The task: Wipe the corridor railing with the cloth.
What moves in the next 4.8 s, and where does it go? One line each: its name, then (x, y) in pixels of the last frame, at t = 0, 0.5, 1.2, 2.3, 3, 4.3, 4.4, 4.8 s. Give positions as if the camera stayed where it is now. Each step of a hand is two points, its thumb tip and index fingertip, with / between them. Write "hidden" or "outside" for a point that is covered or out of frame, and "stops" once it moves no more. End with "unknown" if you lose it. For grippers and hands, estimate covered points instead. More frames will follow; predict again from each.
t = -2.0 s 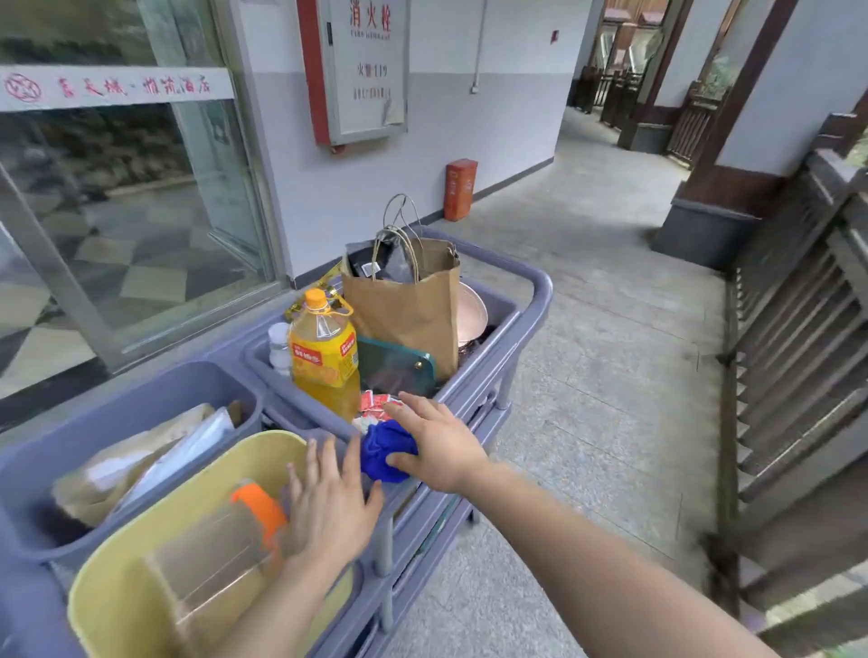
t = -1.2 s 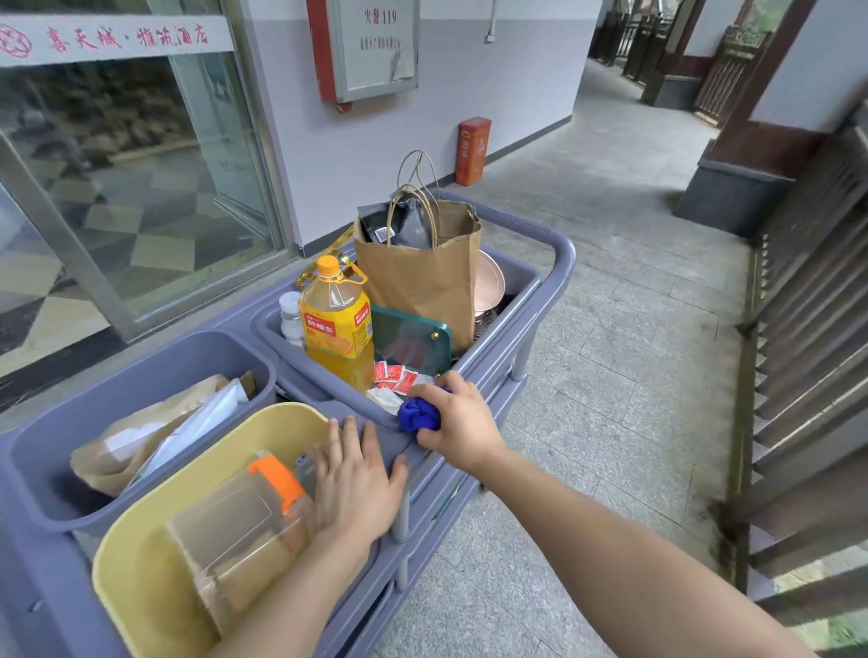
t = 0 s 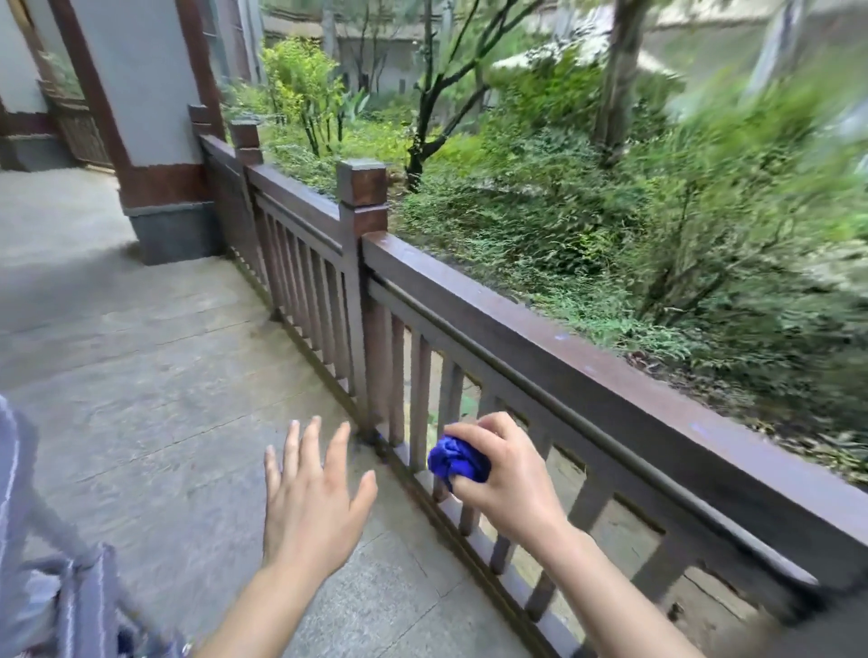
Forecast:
blue cloth: (457, 461) (707, 446) (748, 447) (697, 424) (635, 397) (587, 354) (565, 355) (552, 344)
left hand: (366, 473)/(341, 436) (588, 443)/(576, 408) (661, 417)/(662, 398) (664, 414)/(660, 398) (527, 326)/(532, 322) stops
right hand: (460, 477)/(447, 429) (700, 460)/(704, 412) (728, 451)/(750, 431) (680, 426)/(696, 410) (616, 403)/(632, 384) (573, 357)/(589, 344) (552, 360)/(567, 345) (541, 345)/(556, 332)

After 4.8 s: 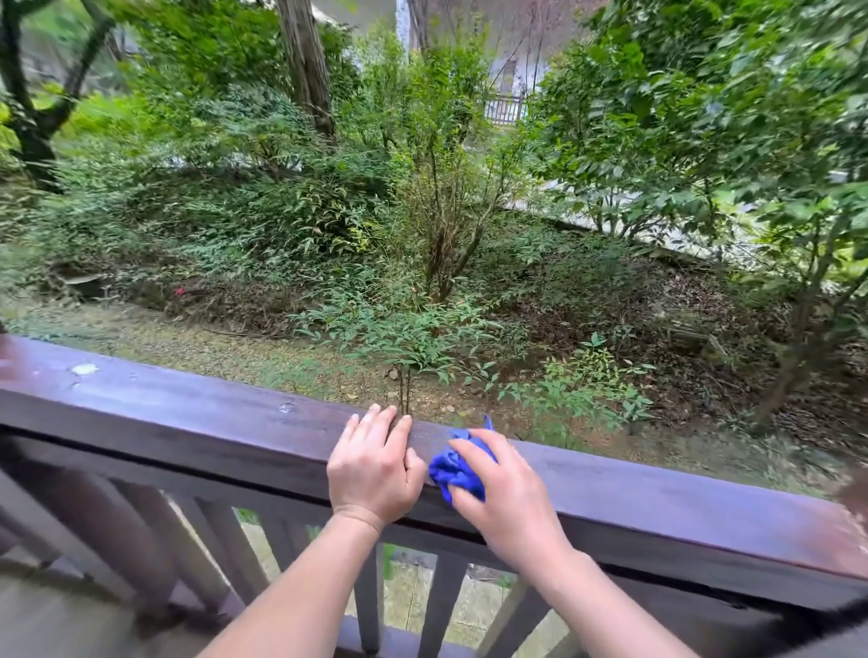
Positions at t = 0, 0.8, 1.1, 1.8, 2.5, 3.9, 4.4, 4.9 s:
blue cloth: (461, 469) (441, 457) (378, 440) (272, 426) (246, 404) (125, 386) (101, 382) (103, 378)
left hand: (405, 451)/(405, 426) (403, 447)/(407, 431) (255, 421)/(258, 407) (219, 412)/(229, 388) (198, 409)/(210, 399) outside outside outside
right hand: (454, 487)/(456, 445) (437, 478)/(435, 435) (373, 463)/(375, 424) (256, 447)/(270, 407) (233, 429)/(246, 390) (116, 403)/(124, 370) (85, 408)/(101, 371) (94, 394)/(107, 360)

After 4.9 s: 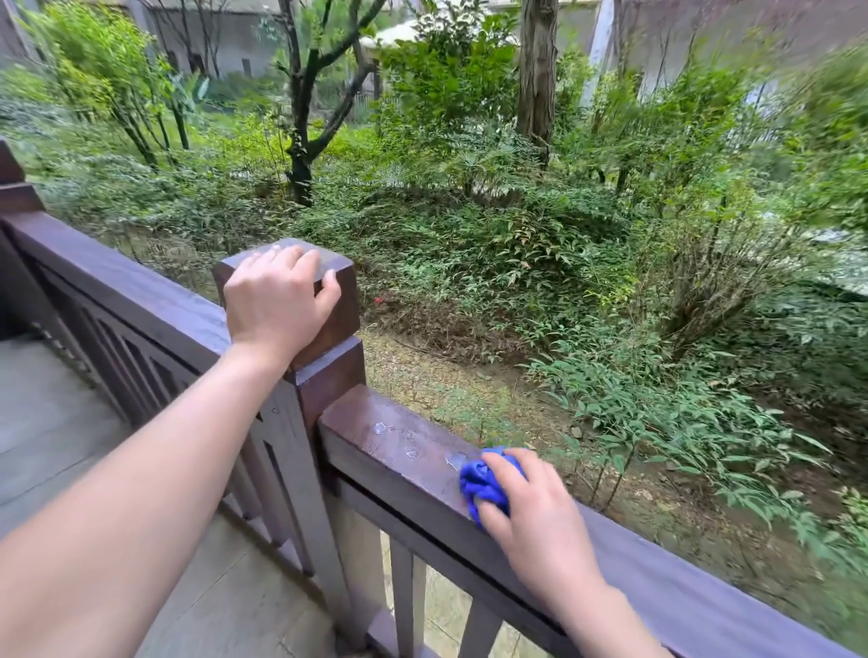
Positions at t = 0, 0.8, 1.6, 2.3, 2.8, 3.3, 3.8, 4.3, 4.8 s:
blue cloth: (488, 484) (463, 457) (422, 466) (390, 441) (383, 435) (365, 392) (348, 408) (373, 480) (329, 565)
left hand: (318, 268)/(304, 270) (315, 269)/(304, 267) (316, 270)/(306, 268) (316, 271)/(306, 271) (317, 272)/(307, 271) (317, 272)/(306, 271) (316, 278)/(310, 277) (309, 321)/(293, 285) (133, 650)/(43, 603)
right hand: (482, 504)/(488, 459) (459, 474)/(459, 437) (415, 493)/(414, 451) (385, 462)/(387, 432) (381, 446)/(383, 419) (360, 398)/(369, 375) (353, 431)/(350, 407) (385, 495)/(358, 462) (339, 592)/(293, 552)

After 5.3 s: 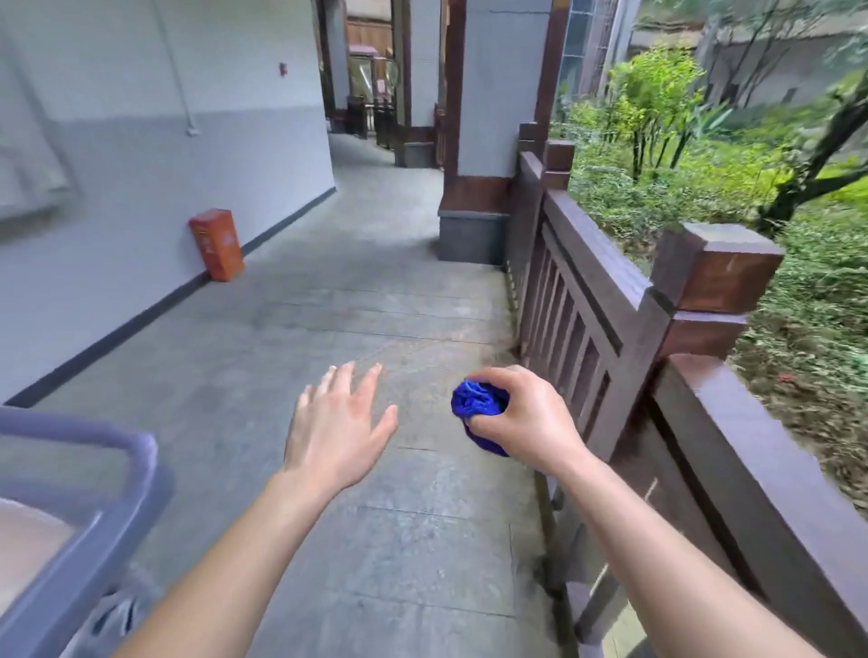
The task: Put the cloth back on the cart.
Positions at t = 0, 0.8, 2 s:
blue cloth: (480, 408) (75, 639) outside
left hand: (391, 407)/(370, 372) outside unknown
right hand: (475, 421)/(464, 386) outside/(25, 617) outside

